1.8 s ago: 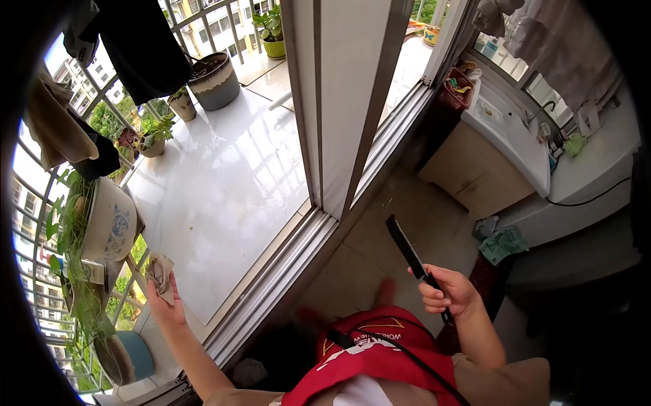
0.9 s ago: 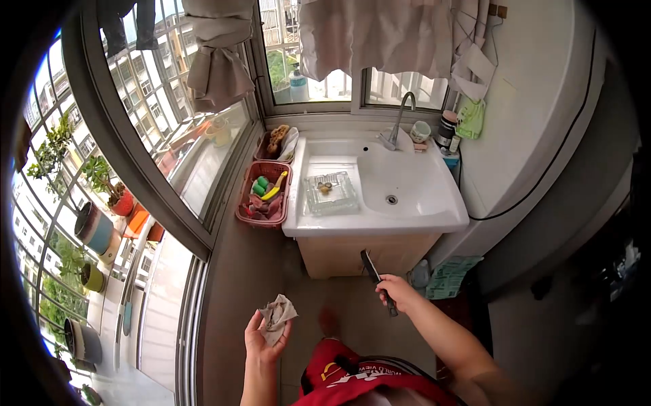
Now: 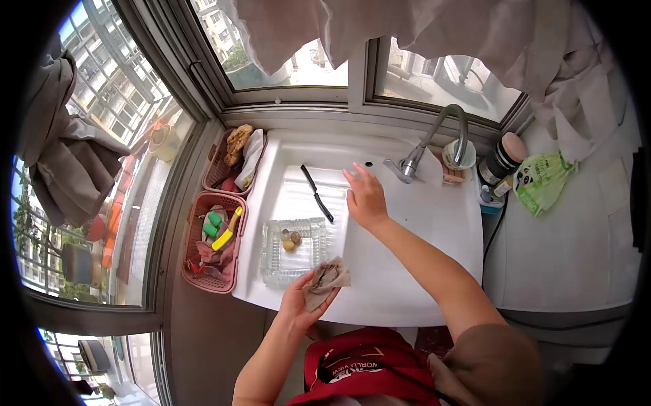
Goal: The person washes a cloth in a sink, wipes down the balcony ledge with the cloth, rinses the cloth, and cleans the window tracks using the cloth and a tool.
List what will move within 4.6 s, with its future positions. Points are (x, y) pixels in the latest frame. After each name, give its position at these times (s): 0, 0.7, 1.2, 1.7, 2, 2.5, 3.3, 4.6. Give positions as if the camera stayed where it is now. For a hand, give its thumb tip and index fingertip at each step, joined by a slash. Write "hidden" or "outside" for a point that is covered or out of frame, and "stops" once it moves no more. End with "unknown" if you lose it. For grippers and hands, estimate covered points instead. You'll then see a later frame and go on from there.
small beige cloth: (327, 281) (395, 252) (401, 248) (411, 269) (404, 261) (405, 253) (403, 242) hidden
left hand: (312, 271)/(326, 265) (386, 237)/(393, 244) (387, 222)/(397, 227) (412, 244)/(415, 248) (407, 235)/(414, 244) (396, 226)/(405, 238) (403, 201)/(396, 200) unknown
right hand: (351, 191)/(349, 170) (404, 241)/(403, 246) (414, 237)/(400, 244) (407, 232)/(405, 249) (408, 233)/(404, 247) (398, 249)/(402, 248) (418, 230)/(402, 229) unknown

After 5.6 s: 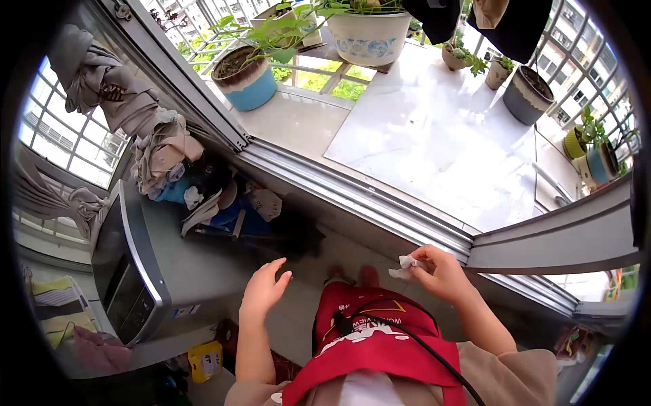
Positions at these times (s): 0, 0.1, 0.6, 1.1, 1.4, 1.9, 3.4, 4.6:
small beige cloth: (406, 267) (409, 248) (274, 95) (326, 131) (386, 129) (394, 140) (488, 143) hidden
left hand: (288, 273)/(282, 259) (272, 248)/(269, 236) (249, 165)/(250, 157) (271, 145)/(275, 143) (325, 126)/(328, 120) (382, 128)/(380, 132) (333, 130)/(336, 128) (319, 121)/(321, 120)
right hand: (416, 267)/(417, 260) (416, 245)/(418, 237) (277, 100)/(275, 96) (332, 149)/(327, 148) (386, 128)/(390, 129) (416, 141)/(416, 147) (492, 133)/(508, 137) (465, 91)/(478, 91)

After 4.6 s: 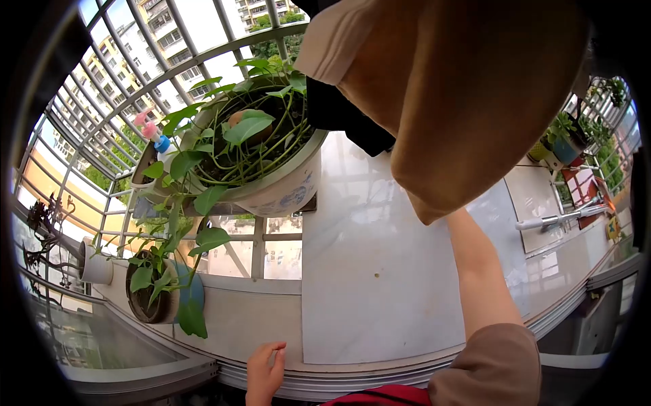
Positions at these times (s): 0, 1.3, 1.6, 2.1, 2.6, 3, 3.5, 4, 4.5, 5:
small beige cloth: hidden (344, 341) (483, 324) (373, 355) (406, 278) (533, 314) (464, 347) (277, 366) (285, 325) (252, 341)
left hand: (282, 349)/(282, 343) (279, 358)/(282, 353) (257, 360)/(260, 356) (255, 360)/(257, 356) (243, 364)/(246, 359) (243, 357)/(247, 354) (243, 349)/(247, 345) (234, 361)/(236, 356) (191, 345)/(200, 335) (159, 289)/(178, 285)
right hand: (416, 172)/(429, 160) (371, 333)/(363, 330) (486, 317)/(489, 314) (369, 359)/(370, 356) (434, 281)/(435, 267) (532, 303)/(538, 300) (456, 344)/(460, 337) (273, 350)/(278, 349) (290, 337)/(284, 329) (268, 351)/(249, 340)

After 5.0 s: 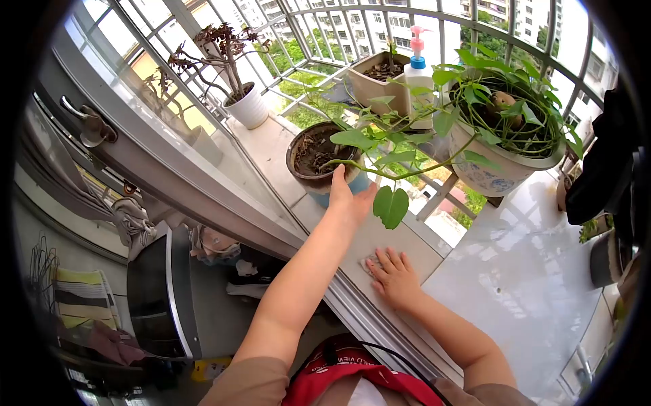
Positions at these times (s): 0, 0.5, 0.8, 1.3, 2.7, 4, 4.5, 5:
small beige cloth: (370, 265) (352, 245) (343, 242) (316, 226) (313, 225) hidden hidden (415, 194)
left hand: (340, 162)/(352, 174) (333, 168)/(344, 163) (326, 160)/(326, 181) (316, 154)/(323, 172) (318, 159)/(319, 185) (319, 158)/(323, 182) (318, 168)/(322, 188) (338, 184)/(344, 191)
right hand: (374, 283)/(369, 262) (364, 248)/(356, 234) (352, 251)/(345, 234) (324, 234)/(317, 222) (319, 240)/(309, 228) (343, 202)/(341, 189) (367, 201)/(370, 184) (422, 186)/(412, 183)

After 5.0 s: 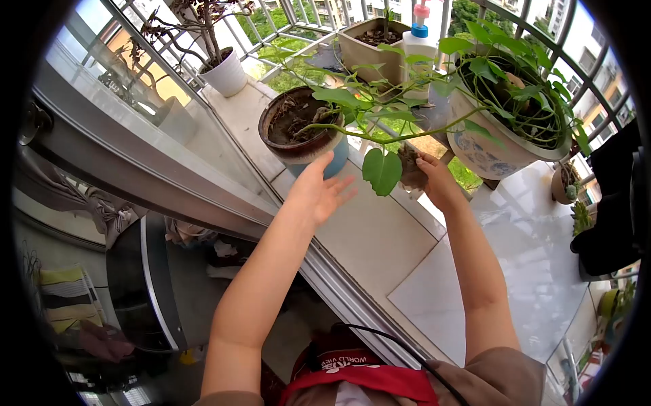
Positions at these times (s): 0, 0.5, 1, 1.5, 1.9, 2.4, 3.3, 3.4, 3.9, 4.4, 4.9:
small beige cloth: (410, 168) (412, 227) (424, 221) (454, 177) (460, 184) (448, 155) (436, 169) (436, 150) (436, 155) (437, 160) (437, 167)
left hand: (326, 156)/(332, 163) (397, 225)/(397, 220) (416, 208)/(429, 208) (446, 179)/(456, 175) (453, 185)/(458, 182) (447, 156)/(444, 156) (429, 170)/(431, 167) (432, 153)/(433, 149) (372, 115)/(369, 118) (403, 142)/(407, 146) (432, 164)/(440, 172)
right hand: (418, 160)/(407, 157) (429, 219)/(416, 213) (440, 250)/(443, 235) (468, 355)/(471, 345) (470, 367)/(472, 358) (463, 389)/(466, 380) outside/(444, 404) outside/(445, 402) (447, 405)/(449, 398) (447, 395)/(449, 388) outside

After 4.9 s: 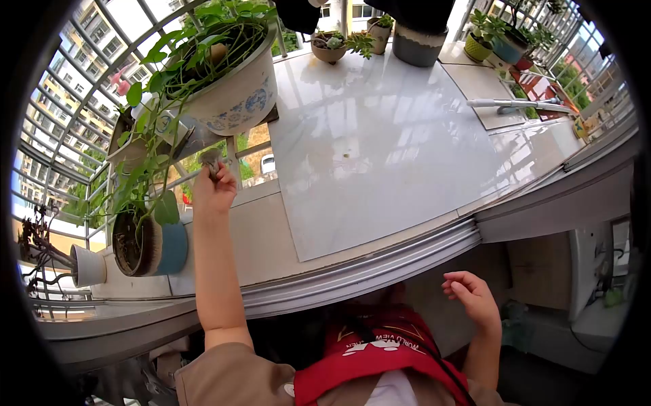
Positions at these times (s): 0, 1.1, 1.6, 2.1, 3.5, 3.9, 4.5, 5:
small beige cloth: (212, 161) (586, 278) (588, 274) (585, 268) hidden (576, 271) (581, 267) hidden
left hand: (207, 164)/(216, 162) (587, 275)/(584, 278) (590, 272)/(587, 275) (588, 266)/(583, 268) (580, 265)/(577, 270) (580, 262)/(576, 269) (583, 261)/(578, 261) (584, 266)/(583, 268)
right hand: (455, 284)/(448, 277) (568, 343)/(568, 339) (595, 287)/(596, 283) (597, 243)/(599, 238) (587, 264)/(583, 267) (581, 265)/(576, 267) (585, 266)/(583, 267) (588, 261)/(583, 266)

